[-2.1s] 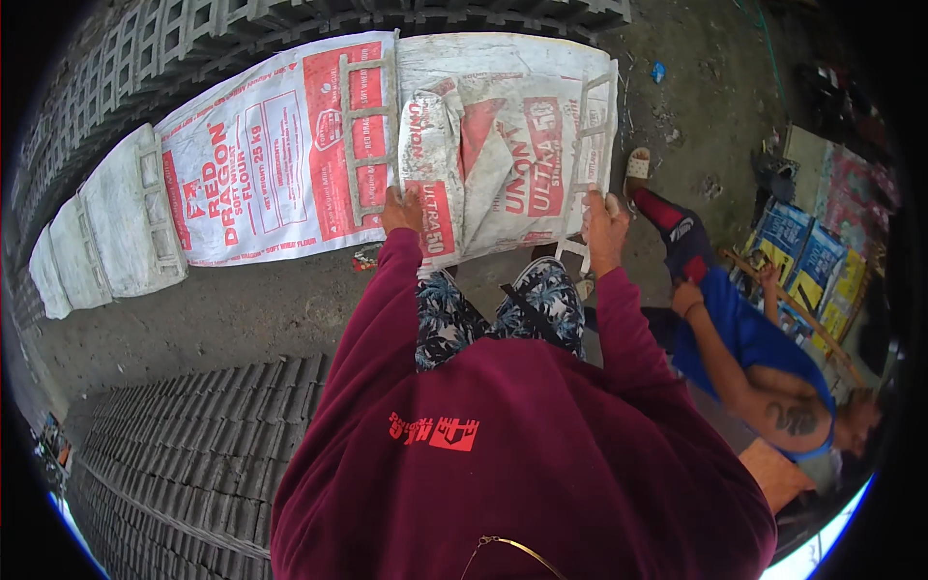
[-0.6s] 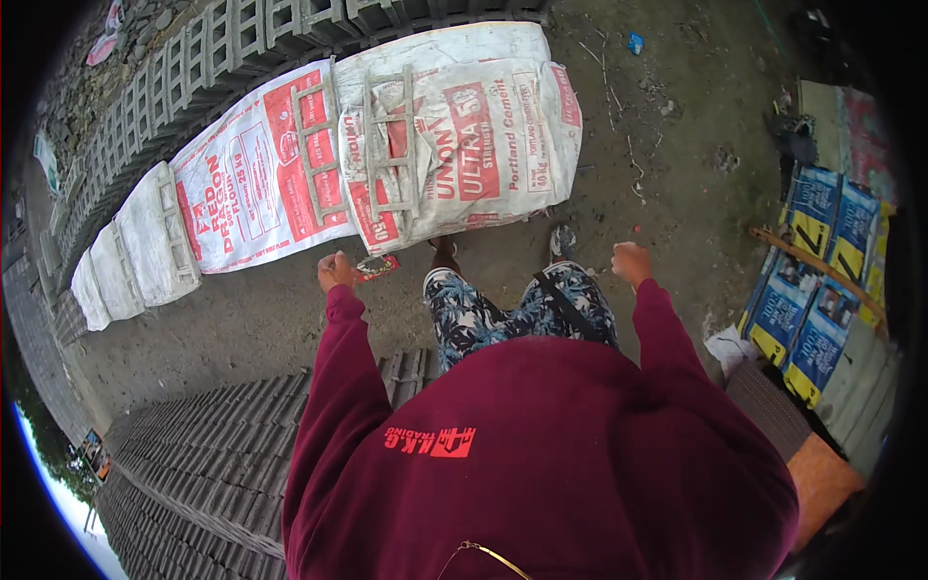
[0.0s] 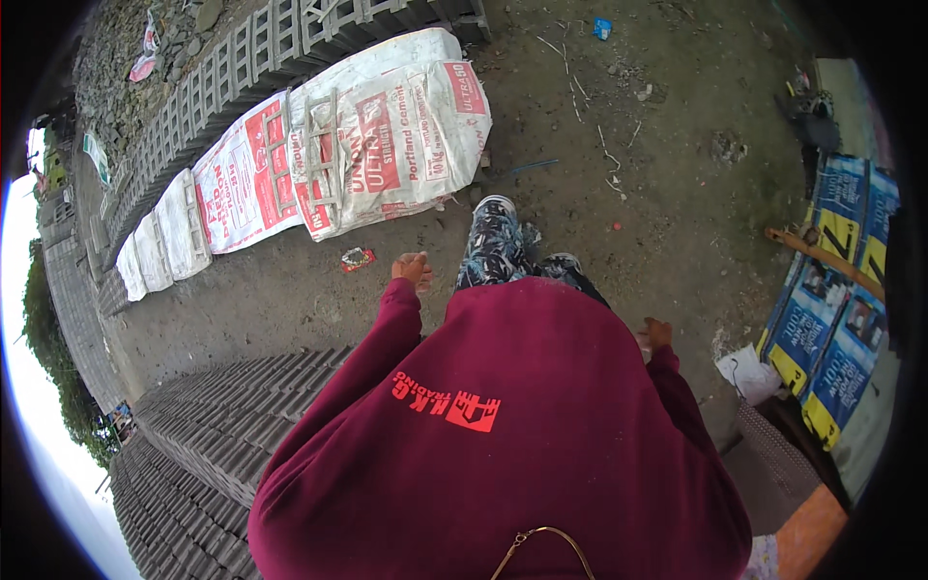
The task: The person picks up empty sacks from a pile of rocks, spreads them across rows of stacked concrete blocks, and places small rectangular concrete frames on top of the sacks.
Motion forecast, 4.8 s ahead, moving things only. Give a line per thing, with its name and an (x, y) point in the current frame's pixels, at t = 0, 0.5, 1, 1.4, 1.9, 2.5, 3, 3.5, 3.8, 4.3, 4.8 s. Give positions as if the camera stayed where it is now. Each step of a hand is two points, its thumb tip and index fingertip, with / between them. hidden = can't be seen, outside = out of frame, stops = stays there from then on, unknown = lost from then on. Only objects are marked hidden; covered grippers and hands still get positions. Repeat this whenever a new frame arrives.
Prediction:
left hand: (422, 253)/(423, 257) (461, 189)/(462, 197) (465, 41)/(467, 49) (487, 68)/(497, 72) outside outside outside outside outside (172, 40)/(175, 41) outside
right hand: (648, 315)/(646, 317) (671, 137)/(666, 139) (681, 64)/(681, 69) outside outside outside outside outside outside outside outside

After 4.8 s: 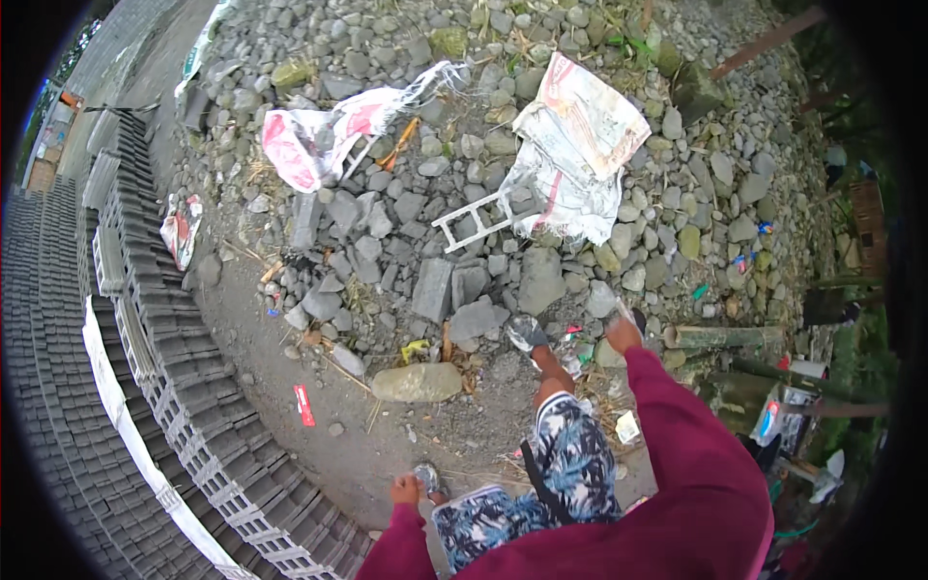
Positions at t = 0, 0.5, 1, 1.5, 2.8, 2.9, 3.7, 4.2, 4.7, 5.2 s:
stained white sack with orange print and black stripe: (587, 119) (571, 118) (511, 155) outside outside outside outside outside outside outside
left hand: (411, 471)/(413, 473) (476, 502)/(479, 508) (508, 398)/(481, 395) (464, 577)/outside outside outside outside outside outside outside
right hand: (609, 328)/(612, 329) (549, 127)/(549, 120) (546, 176)/(534, 168) outside outside outside outside outside outside outside

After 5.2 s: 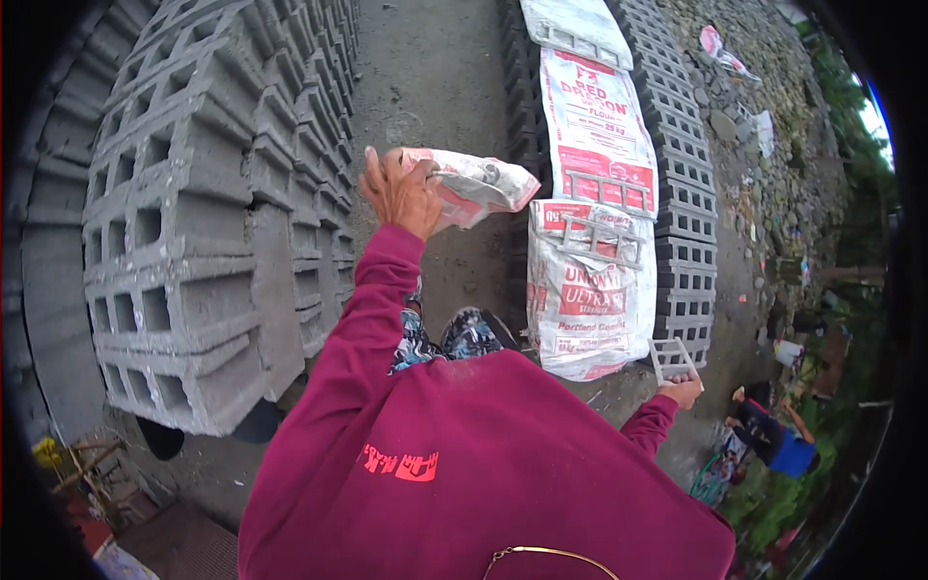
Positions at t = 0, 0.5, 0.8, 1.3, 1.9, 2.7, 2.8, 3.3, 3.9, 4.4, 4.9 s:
stained white sack with orange print and black stripe: (467, 186) (522, 54) (593, 71) (636, 158) (579, 168) (576, 170) (573, 175) (570, 167) (574, 161) (574, 169) (574, 169)
ladder-shaped concrete frame: (673, 362) (620, 330) (610, 299) (534, 283) (560, 222) (640, 101) (635, 93) (599, 95) stops
left hand: (432, 183)/(429, 167) (532, 4)/(533, 5) (655, 13)/(658, 19) (615, 58)/(617, 64) (550, 101)/(544, 92) (540, 92)/(539, 92) (537, 92)/(537, 92) (534, 85)/(535, 86) (535, 85)/(534, 87) (525, 73)/(522, 77) (409, 27)/(406, 32)
right hand: (692, 371)/(691, 374) (641, 364)/(637, 370) (614, 364)/(608, 372) (533, 376)/(527, 377) (541, 308)/(531, 309) (673, 169)/(653, 173) (653, 159)/(633, 166) (624, 178)/(604, 163) (599, 157)/(588, 139) (518, 125)/(508, 127) (535, 132)/(527, 139)

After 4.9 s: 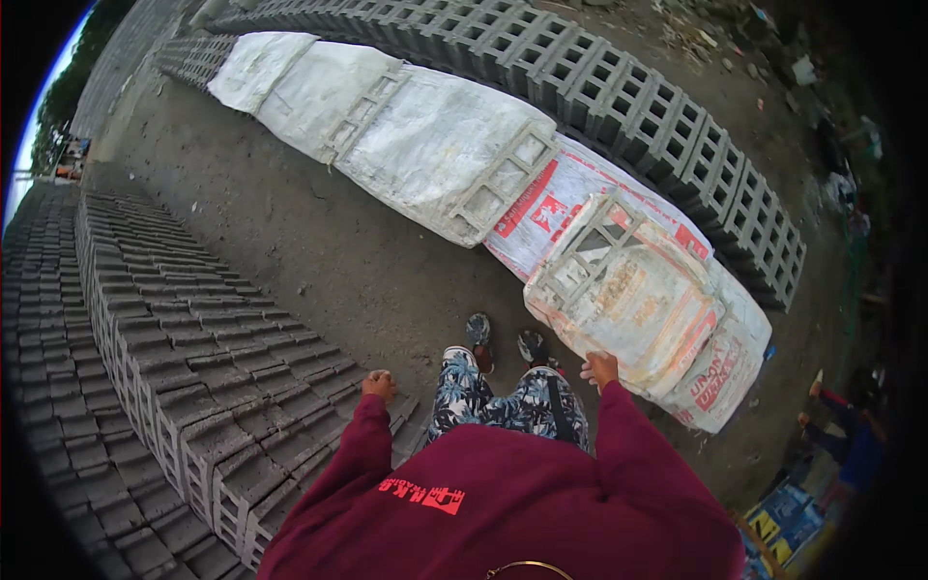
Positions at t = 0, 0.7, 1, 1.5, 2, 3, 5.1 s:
left hand: (388, 371)/(388, 370) (311, 341)/(311, 343) (255, 273)/(259, 275) (200, 250)/(207, 254) (158, 189)/(162, 191) (128, 155)/(130, 156) (164, 27)/(165, 28)
right hand: (590, 352)/(587, 356) (427, 236)/(434, 239) (376, 176)/(384, 182) (200, 132)/(208, 132) (204, 109)/(209, 110) (162, 95)/(163, 96) (179, 14)/(180, 15)

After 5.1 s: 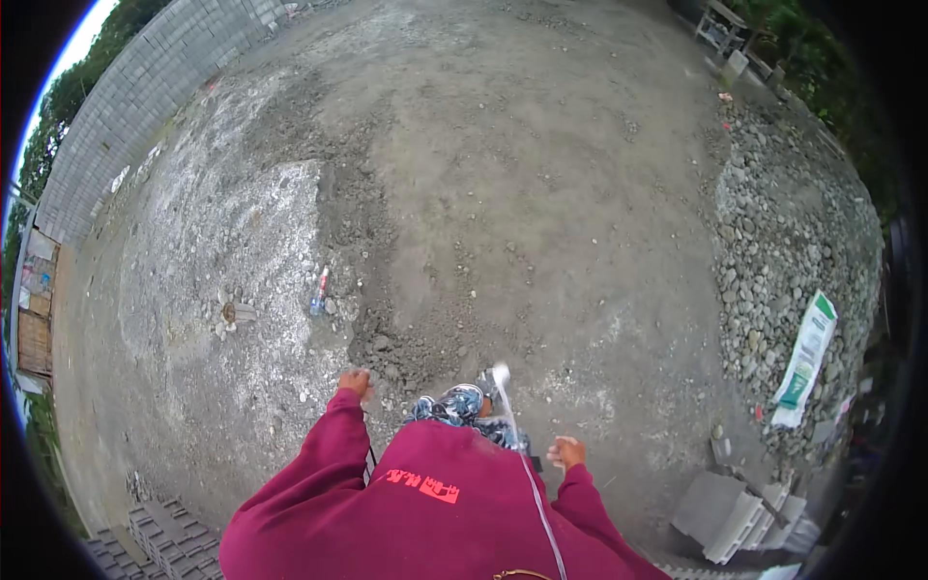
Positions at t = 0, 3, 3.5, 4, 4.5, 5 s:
left hand: (368, 372)/(366, 372) outside outside outside outside outside
right hand: (563, 436)/(560, 435) outside outside outside outside outside

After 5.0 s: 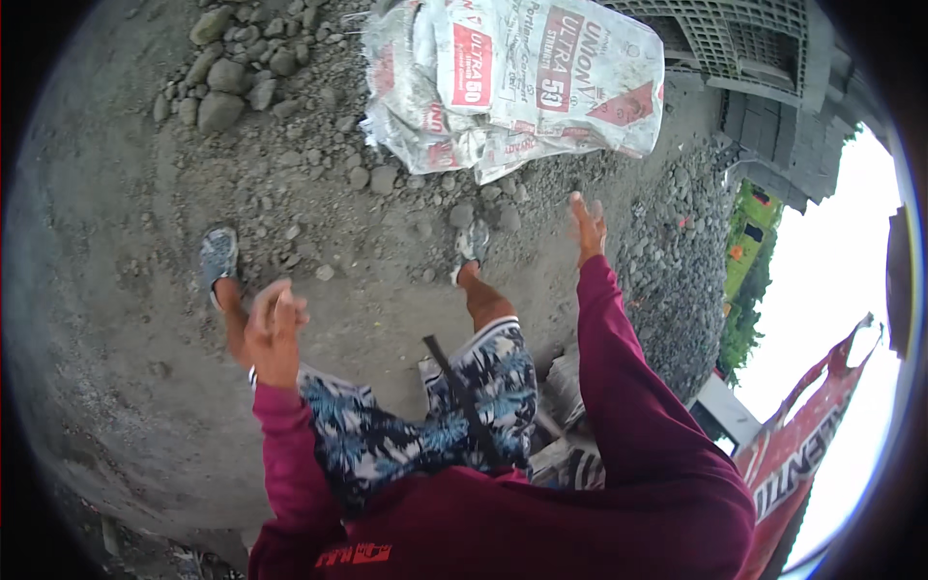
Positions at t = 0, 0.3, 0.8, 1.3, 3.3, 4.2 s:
bunch of white and red cement sacks: (544, 75) (548, 89) (557, 94) (490, 127) hidden hidden
left hand: (290, 291)/(291, 281) (413, 302)/(406, 301) (379, 320)/(377, 316) (552, 222)/(534, 198) unknown
right hand: (579, 198)/(599, 202) (602, 129)/(606, 128) (640, 135)/(640, 130) (624, 236)/(622, 224) unknown

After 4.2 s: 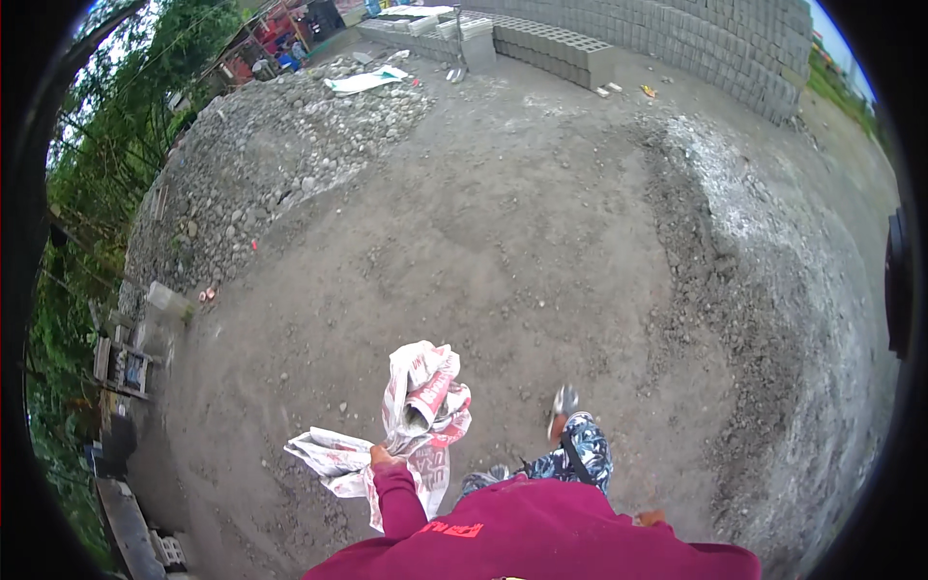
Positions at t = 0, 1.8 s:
bunch of white and red cement sacks: (402, 431) outside
left hand: (400, 449)/(389, 444) outside
right hand: (630, 510)/(633, 510) (665, 56)/(665, 58)

